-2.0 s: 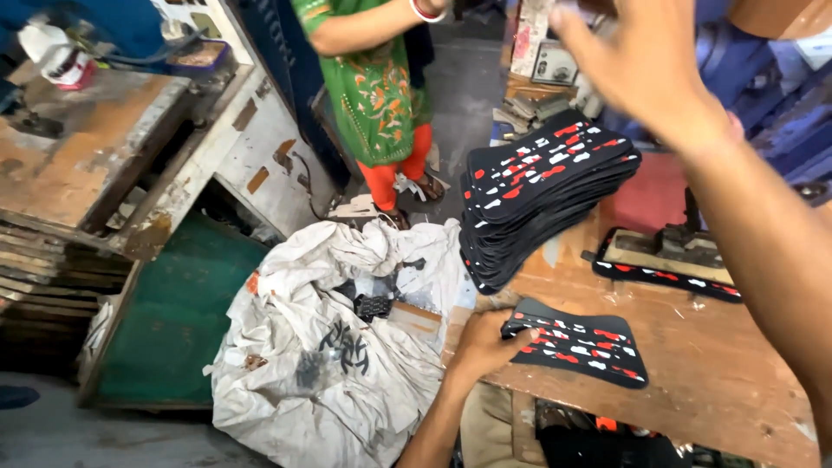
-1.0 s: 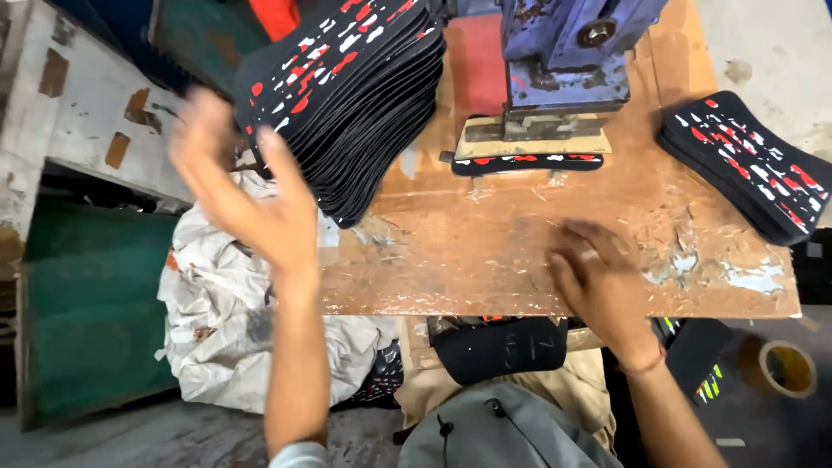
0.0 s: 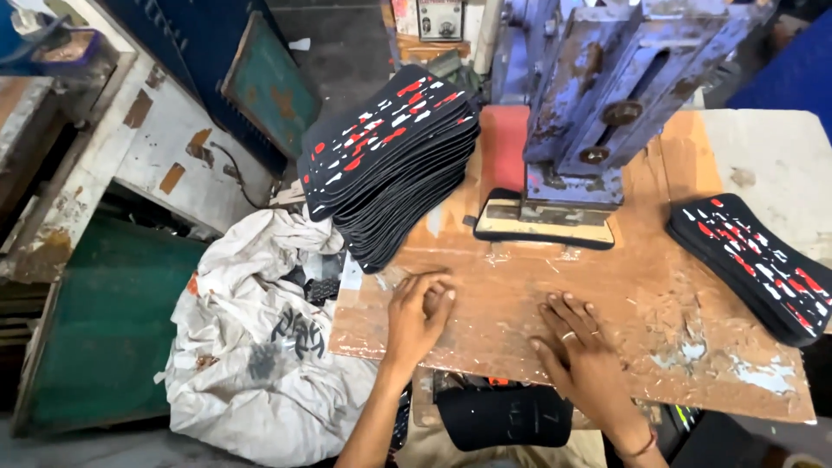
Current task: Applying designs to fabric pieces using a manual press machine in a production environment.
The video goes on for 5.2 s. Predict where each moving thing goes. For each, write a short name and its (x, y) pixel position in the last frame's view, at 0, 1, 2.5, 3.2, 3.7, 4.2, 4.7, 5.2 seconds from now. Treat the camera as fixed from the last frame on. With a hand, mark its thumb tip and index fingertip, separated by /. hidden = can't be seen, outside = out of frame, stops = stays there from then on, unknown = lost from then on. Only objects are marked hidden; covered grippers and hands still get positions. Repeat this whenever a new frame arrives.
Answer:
black fabric piece with red and white print: (543, 237) (543, 237) (455, 311) (456, 311) (391, 132) (379, 139) stops
black fabric piece with red and white print: (754, 260) (600, 317) (553, 236) (546, 242) (546, 242) (546, 242) (546, 242) (527, 247)
black fabric piece with red and white print: hidden (717, 243) (717, 243) (717, 243) (717, 243) (654, 278) (593, 306) (591, 299)
left hand: (448, 294)/(445, 278) (455, 296)/(452, 280) (410, 310)/(409, 308) (416, 309)/(419, 303) (342, 146)/(320, 113) (460, 289)/(456, 271) (457, 267)/(441, 236) (463, 268)/(461, 235)
right hand: (537, 348)/(544, 310) (557, 340)/(573, 307) (509, 275)/(529, 226) (540, 343)/(548, 303) (549, 349)/(557, 312) (649, 317)/(657, 294) (557, 334)/(570, 302) (541, 367)/(562, 315)

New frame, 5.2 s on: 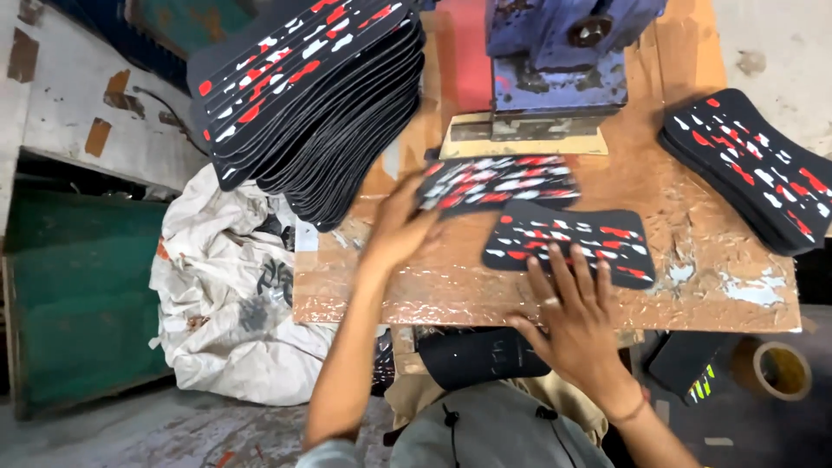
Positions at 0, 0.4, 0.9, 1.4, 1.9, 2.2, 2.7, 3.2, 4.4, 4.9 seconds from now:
black fabric piece with red and white print: (498, 183) (421, 254) (418, 249) (336, 134) (305, 71) (305, 71) (305, 71) (305, 71) hidden hidden
black fabric piece with red and white print: (568, 243) (518, 170) (513, 181) (513, 181) (513, 181) (513, 181) (513, 181) (431, 253) (275, 76) (275, 76)
black fabric piece with red and white print: (751, 162) (751, 162) (751, 162) (751, 162) (705, 160) (575, 257) (562, 248) (595, 230) (499, 169) (499, 169)
left hand: (429, 214)/(424, 175) (372, 266)/(375, 262) (374, 261)/(377, 256) (277, 178)/(268, 164) (406, 237)/(395, 212) (417, 244)/(408, 220) (448, 194)/(424, 155) (380, 273)/(382, 248) (302, 141)/(196, 90) (515, 220)/(484, 175)
right hand: (518, 313)/(538, 257) (476, 228)/(486, 173) (515, 279)/(521, 234) (524, 292)/(531, 256) (683, 199)/(707, 183) (548, 288)/(563, 250) (534, 278)/(545, 246) (525, 296)/(552, 235) (516, 284)/(520, 246) (626, 238)/(652, 201)

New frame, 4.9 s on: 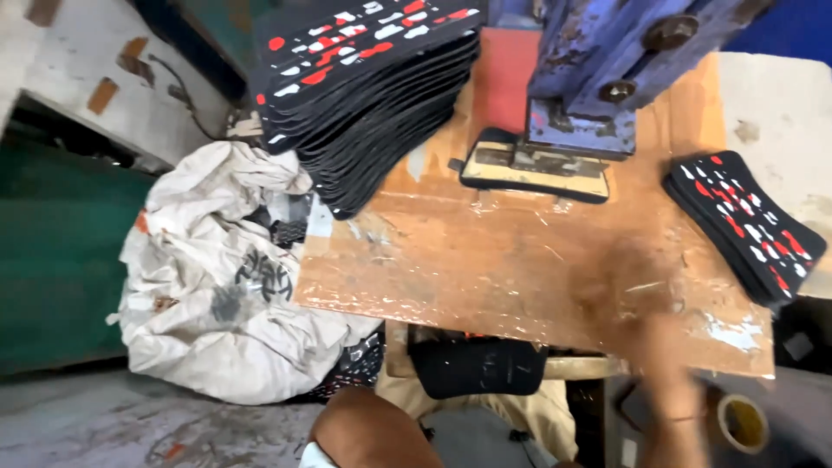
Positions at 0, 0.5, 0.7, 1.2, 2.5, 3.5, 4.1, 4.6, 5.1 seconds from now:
black fabric piece with red and white print: (533, 190) (533, 190) (533, 190) (533, 190) (434, 272) (339, 67) stops
black fabric piece with red and white print: (746, 218) (631, 229) (583, 255) (595, 271) (532, 201) (532, 201) (532, 201) (525, 209) (438, 277)
black fabric piece with red and white print: hidden (728, 213) (728, 213) (728, 213) (728, 213) (691, 227) (595, 268) (585, 272) (536, 197)
left hand: (554, 243)/(536, 195) (594, 313)/(601, 275) (606, 352)/(621, 319) (475, 197)/(462, 164) (384, 279)/(385, 278) (444, 248)/(441, 230) (449, 219)/(426, 182) (456, 218)/(456, 191) (390, 273)/(392, 269)
right hand: (637, 275)/(666, 243) (632, 254)/(636, 231) (554, 291)/(567, 249) (551, 296)/(567, 267) (520, 305)/(532, 262) (671, 256)/(679, 232) (543, 292)/(560, 264) (511, 338)/(538, 286) (475, 245)/(494, 194)

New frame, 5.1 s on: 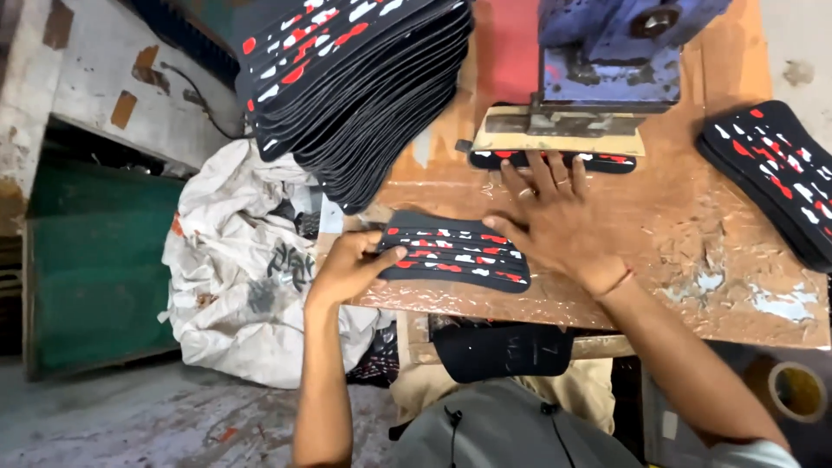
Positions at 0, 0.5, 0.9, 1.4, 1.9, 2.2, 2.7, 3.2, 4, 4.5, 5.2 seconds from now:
black fabric piece with red and white print: (454, 252) (457, 246) (388, 138) (342, 40) (342, 40) (342, 40) (342, 40) (342, 40) (342, 40) hidden hidden
black fabric piece with red and white print: (553, 160) (554, 170) (554, 170) (554, 170) (554, 170) (554, 170) (480, 210) (449, 243) (397, 161) (361, 23) (361, 23)
black fabric piece with red and white print: (776, 169) (776, 169) (776, 169) (773, 158) (610, 246) (605, 245) (627, 235) (554, 162) (563, 165) stops
black fabric piece with red and white print: hidden hidden hidden hidden (796, 178) (796, 178) (796, 178) (796, 178) (796, 178) (791, 160) (598, 234)
left hand: (404, 252)/(406, 247) (406, 246)/(408, 243) (315, 171)/(308, 150) (426, 219)/(414, 195) (452, 228)/(443, 204) (469, 185)/(447, 150) (423, 246)/(423, 208) (402, 253)/(406, 250) (337, 196)/(331, 187) (409, 197)/(395, 174) (458, 198)/(436, 162)
right hand: (491, 217)/(509, 160) (546, 273)/(557, 228) (548, 284)/(557, 244) (744, 206)/(794, 183) (577, 271)/(594, 236) (575, 269)/(589, 239) (557, 303)/(582, 248) (495, 217)/(509, 165) (579, 265)/(582, 261) (756, 196)/(794, 178) (569, 259)/(585, 228)

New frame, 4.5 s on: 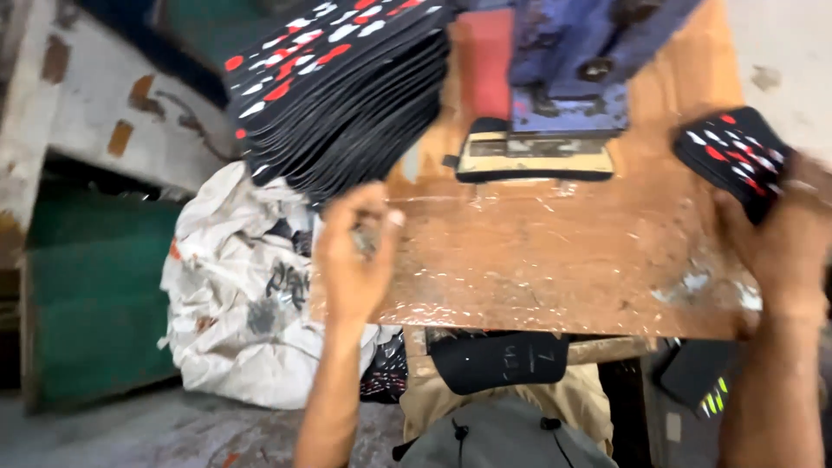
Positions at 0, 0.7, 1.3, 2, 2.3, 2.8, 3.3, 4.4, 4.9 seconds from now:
black fabric piece with red and white print: (534, 175) (534, 175) (534, 175) (423, 258) (435, 248) (433, 252) (332, 72) (312, 53) (312, 53)
black fabric piece with red and white print: (741, 156) (570, 235) (592, 242) (590, 201) (527, 167) (525, 173) stops
black fabric piece with red and white print: hidden (740, 169) (740, 169) (740, 169) (740, 169) (740, 169) (740, 169) (571, 240) (569, 246)
left hand: (384, 209)/(369, 187) (436, 208)/(412, 173) (434, 201)/(441, 183) (379, 273)/(381, 259) (392, 258)/(395, 256) (386, 260)/(392, 256) (273, 120)/(257, 100) (430, 214)/(415, 184) (463, 187)/(461, 172)
right hand: (717, 191)/(750, 172) (547, 262)/(560, 230) (529, 317)/(550, 260) (527, 269)/(551, 210) (474, 227)/(486, 173) (519, 287)/(523, 241) (523, 285)/(528, 247) (546, 269)/(559, 244) (525, 306)/(541, 259)

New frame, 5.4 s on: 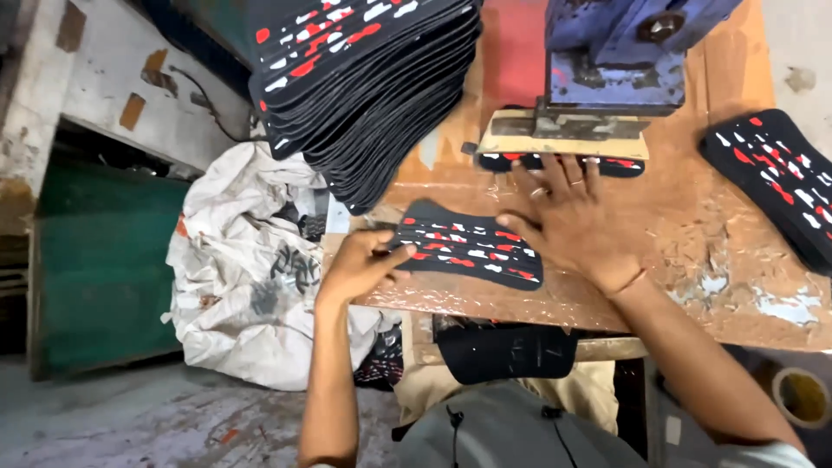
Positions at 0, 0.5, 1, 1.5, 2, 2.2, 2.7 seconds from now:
black fabric piece with red and white print: (468, 246) (463, 237) (373, 77) (349, 45) stops
black fabric piece with red and white print: (560, 164) (555, 175) (555, 175) (555, 175) (555, 175) (555, 175) (536, 185)
black fabric piece with red and white print: (775, 175) (775, 175) (775, 175) (741, 166) (608, 248) stops
left hand: (409, 252)/(410, 248) (408, 241)/(413, 232) (302, 123)/(288, 96) (437, 225)/(429, 201) (458, 230)/(447, 203) (467, 196)/(446, 160) (465, 205)/(466, 171)
right hand: (504, 220)/(522, 163) (541, 271)/(550, 224) (549, 292)/(555, 256) (732, 205)/(762, 195) (576, 269)/(589, 238) (573, 270)/(586, 241) (546, 318)/(571, 264)

